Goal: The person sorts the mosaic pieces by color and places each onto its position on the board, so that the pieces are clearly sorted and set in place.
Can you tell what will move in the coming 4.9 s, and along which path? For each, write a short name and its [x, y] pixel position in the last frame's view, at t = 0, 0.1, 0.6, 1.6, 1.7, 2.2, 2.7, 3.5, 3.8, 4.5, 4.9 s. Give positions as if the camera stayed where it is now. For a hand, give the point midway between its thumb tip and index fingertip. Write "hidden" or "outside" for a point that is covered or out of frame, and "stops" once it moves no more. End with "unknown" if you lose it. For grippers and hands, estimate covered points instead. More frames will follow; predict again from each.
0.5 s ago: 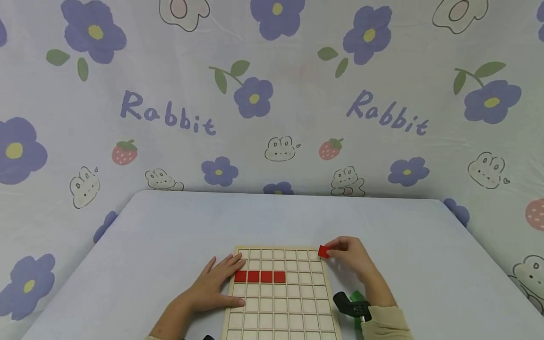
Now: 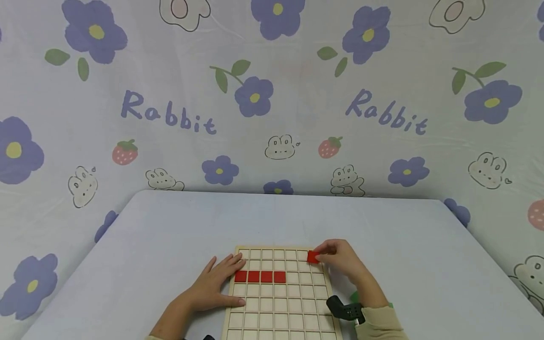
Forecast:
red square tile: [313, 257] [313, 258] [305, 264] [297, 267] [295, 268] [297, 273] stops
right hand: [316, 246] [315, 247] [308, 253] [300, 255] [300, 255] [299, 261] [299, 263] [300, 260] [306, 250] [323, 240] [333, 239]

